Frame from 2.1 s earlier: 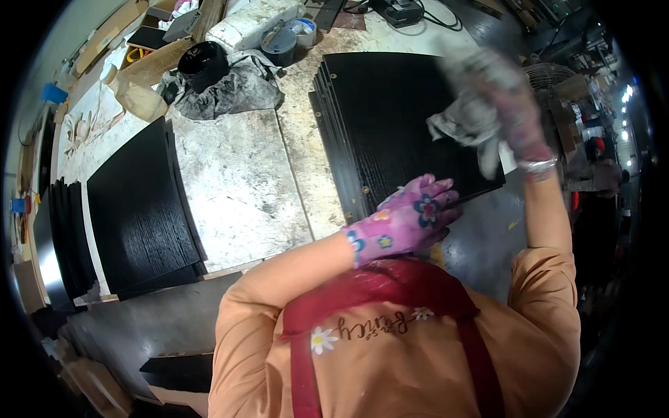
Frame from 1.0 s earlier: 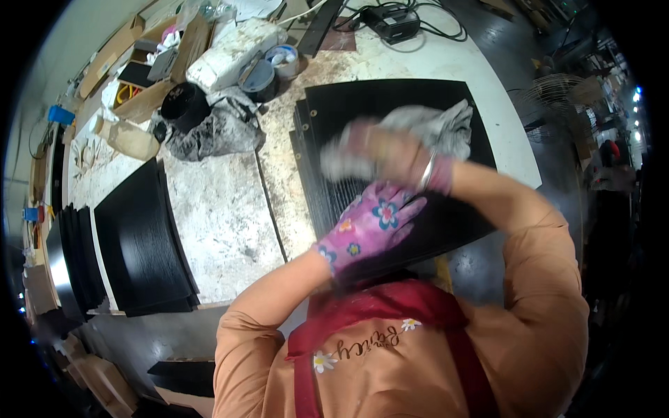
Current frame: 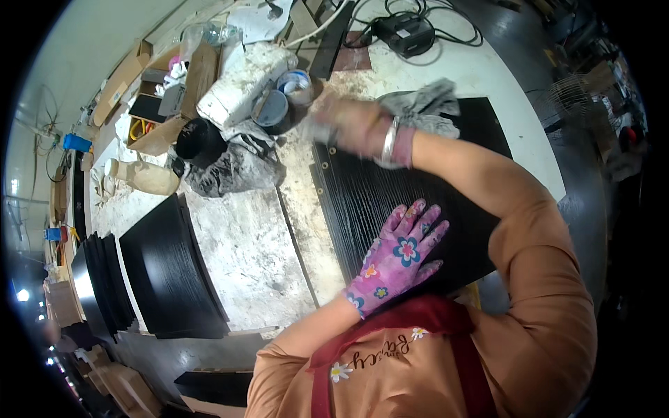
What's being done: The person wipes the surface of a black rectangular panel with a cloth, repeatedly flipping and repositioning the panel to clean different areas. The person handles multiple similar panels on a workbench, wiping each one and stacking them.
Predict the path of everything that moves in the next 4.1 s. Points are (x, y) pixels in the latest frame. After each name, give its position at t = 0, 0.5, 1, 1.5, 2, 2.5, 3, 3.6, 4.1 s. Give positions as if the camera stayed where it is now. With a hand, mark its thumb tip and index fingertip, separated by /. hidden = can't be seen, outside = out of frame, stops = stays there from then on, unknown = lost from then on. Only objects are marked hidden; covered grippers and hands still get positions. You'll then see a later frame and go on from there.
grey wiping cloth: (402, 113) (398, 109) (434, 112) (503, 121) (527, 143) (484, 123) (495, 144) (544, 275) (391, 305)
black wood-grain panel: (410, 199) (418, 200) (413, 210) (422, 201) (439, 199) (429, 203) (429, 200) (421, 198) (428, 202)
left hand: (437, 262)/(445, 222) (439, 262)/(446, 223) (352, 121)/(343, 104) (334, 132)/(325, 121) (411, 116)/(396, 107) (442, 117)/(423, 99) (439, 116)/(422, 98) (421, 130)/(423, 103) (390, 187)/(397, 154)
right hand: (333, 127)/(313, 119) (317, 113)/(310, 105) (355, 110)/(351, 90) (485, 84)/(485, 80) (520, 120)/(520, 107) (480, 101)/(477, 89) (494, 135)/(490, 117) (543, 271)/(549, 255) (368, 312)/(356, 302)

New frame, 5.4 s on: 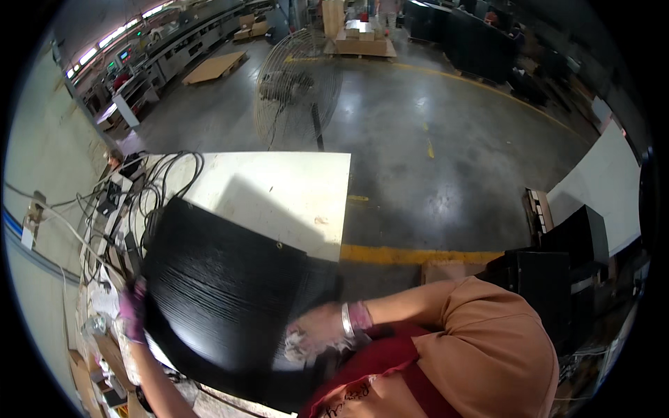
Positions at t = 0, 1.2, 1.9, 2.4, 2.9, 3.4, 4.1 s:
grey wiping cloth: (306, 345) (323, 354) (323, 320) (324, 298) (292, 267) (224, 296) (202, 381)
black wood-grain panel: (222, 293) (276, 312) (276, 315) (276, 316) (274, 321) (265, 312) (265, 312)
left hand: (141, 280)/(135, 279) (236, 338)/(217, 321) unknown
right hand: (301, 345)/(286, 332) (307, 392)/(291, 397) (317, 317)/(294, 313) (302, 345)/(282, 361) (296, 259)/(275, 262) (218, 260)/(205, 263) (190, 375)/(178, 350)

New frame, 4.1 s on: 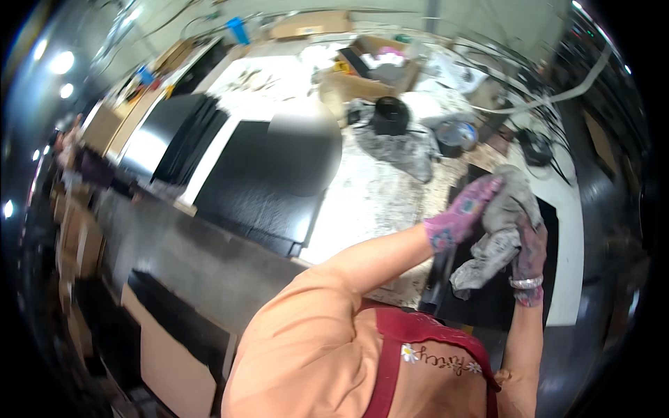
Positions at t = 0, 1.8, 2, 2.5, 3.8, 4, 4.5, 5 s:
grey wiping cloth: (505, 222) (437, 235) (439, 235) (425, 200) (525, 202) (502, 187) (506, 182) (544, 215)
clear plastic bottle with white cap: (332, 102) (372, 178) (367, 173) (382, 172) (330, 87) stops
left hand: (497, 179)/(509, 179) (401, 205)/(417, 194) (398, 204)/(415, 191) (402, 167)/(400, 142) (480, 274)/(498, 270) (489, 305)/(513, 291) (491, 302)/(512, 286) (491, 301)/(513, 282)
right hand: (519, 215)/(518, 196) (457, 232)/(453, 215) (456, 228)/(454, 212) (454, 185)/(439, 174) (520, 221)/(526, 205) (479, 192)/(472, 179) (483, 172)/(477, 165) (534, 213)/(534, 208)

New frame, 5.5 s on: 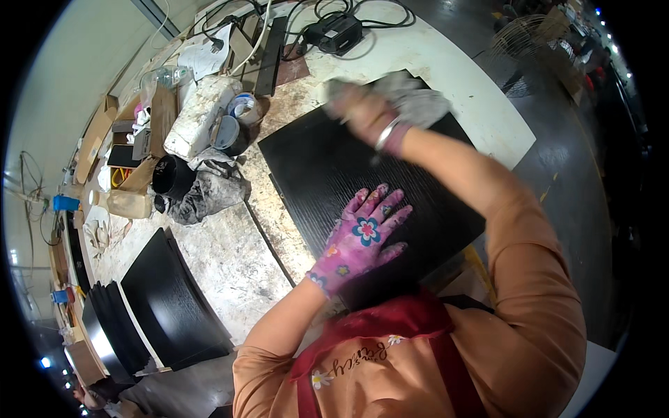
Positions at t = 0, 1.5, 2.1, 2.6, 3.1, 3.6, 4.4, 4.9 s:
grey wiping cloth: (392, 101) (444, 125) (490, 190) (486, 195) (444, 223) (498, 171) (409, 204) (353, 173)
black wood-grain panel: (371, 188) (397, 181) (398, 186) (385, 187) (385, 187) (389, 183) stops
left hand: (400, 245)/(409, 207) (390, 234)/(390, 194) (385, 224)/(384, 185) (348, 191)/(350, 159) (345, 190)/(344, 157) (345, 192)/(347, 161) (297, 160)/(296, 136) (250, 134)/(269, 120)
right hand: (347, 106)/(346, 104) (456, 137)/(440, 124) (504, 203)/(491, 196) (488, 216)/(486, 198) (428, 238)/(427, 221) (499, 158)/(493, 142) (372, 219)/(353, 208) (304, 184)/(294, 175)

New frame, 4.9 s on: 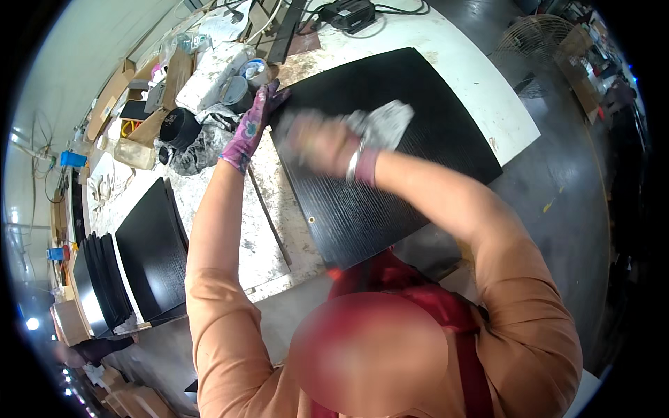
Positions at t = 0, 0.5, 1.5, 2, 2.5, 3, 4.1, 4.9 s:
grey wiping cloth: (350, 131) (477, 116) (537, 188) (522, 170) (512, 132) (265, 185) (390, 126) (381, 132)
black wood-grain panel: (385, 152) (380, 152) (442, 121) (355, 94) (355, 102) (142, 224) (153, 234) (153, 234)
black wood-grain panel: hidden hidden (391, 199) (391, 199) (391, 199) (391, 199) (391, 199) (375, 151)
left hand: (259, 87)/(280, 80) (293, 111)/(287, 89) (280, 143)/(332, 67) (290, 4)/(266, 9) outside (82, 342)/(60, 333) (177, 220)/(173, 200) (305, 86)/(309, 81)
right hand: (302, 135)/(293, 126) (459, 114)/(452, 103) (552, 163)/(547, 153) (527, 159)/(527, 143) (508, 120)/(490, 98) (234, 161)/(220, 158) (384, 108)/(383, 86) (339, 137)/(331, 126)

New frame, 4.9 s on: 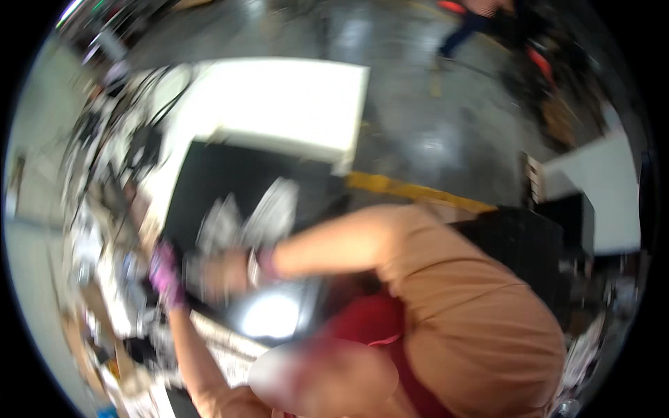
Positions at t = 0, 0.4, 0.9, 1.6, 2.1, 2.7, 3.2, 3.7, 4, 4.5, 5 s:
grey wiping cloth: (238, 232) (212, 200) (234, 141) (288, 229) (345, 145) (222, 155) (206, 271) (168, 257) (176, 221) (205, 246) (200, 234)
black wood-grain panel: (256, 235) (265, 240) (238, 235) (245, 233) (263, 240) (270, 245) (270, 218) (273, 214) (277, 218) (270, 229) (260, 223)
left hand: (168, 251)/(166, 242) (168, 244)/(162, 237) (165, 246)/(159, 241) (166, 248)/(163, 239) (167, 241)/(164, 239) (172, 246)/(169, 242) (296, 271)/(277, 244) (291, 265)/(265, 242) (292, 267)/(261, 244) (291, 272)/(261, 247) (290, 273)/(263, 250)
right hand: (218, 271)/(207, 267) (196, 226)/(186, 222) (187, 177)/(188, 163) (265, 258)/(249, 247) (329, 148)/(322, 134) (214, 155)/(207, 148) (219, 298)/(212, 311) (174, 292)/(162, 291) (179, 260)/(163, 261) (200, 279)/(186, 279) (185, 279)/(181, 279)

